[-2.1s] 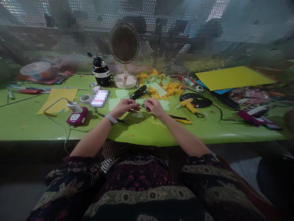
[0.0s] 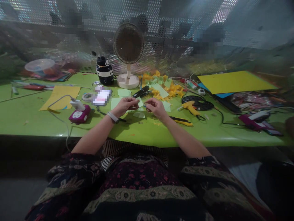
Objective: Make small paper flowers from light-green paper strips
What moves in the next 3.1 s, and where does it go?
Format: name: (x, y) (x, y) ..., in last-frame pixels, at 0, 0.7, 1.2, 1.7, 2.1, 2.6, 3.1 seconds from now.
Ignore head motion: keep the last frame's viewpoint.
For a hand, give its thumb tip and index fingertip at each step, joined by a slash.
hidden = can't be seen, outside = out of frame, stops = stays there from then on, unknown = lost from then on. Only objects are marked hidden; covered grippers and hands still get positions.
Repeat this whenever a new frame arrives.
left hand: (140, 101)/(137, 104) (143, 104)/(139, 106) (142, 105)/(140, 105) (143, 105)/(142, 106) (143, 105)/(143, 106) (144, 106)/(142, 108) (144, 108)/(143, 110)

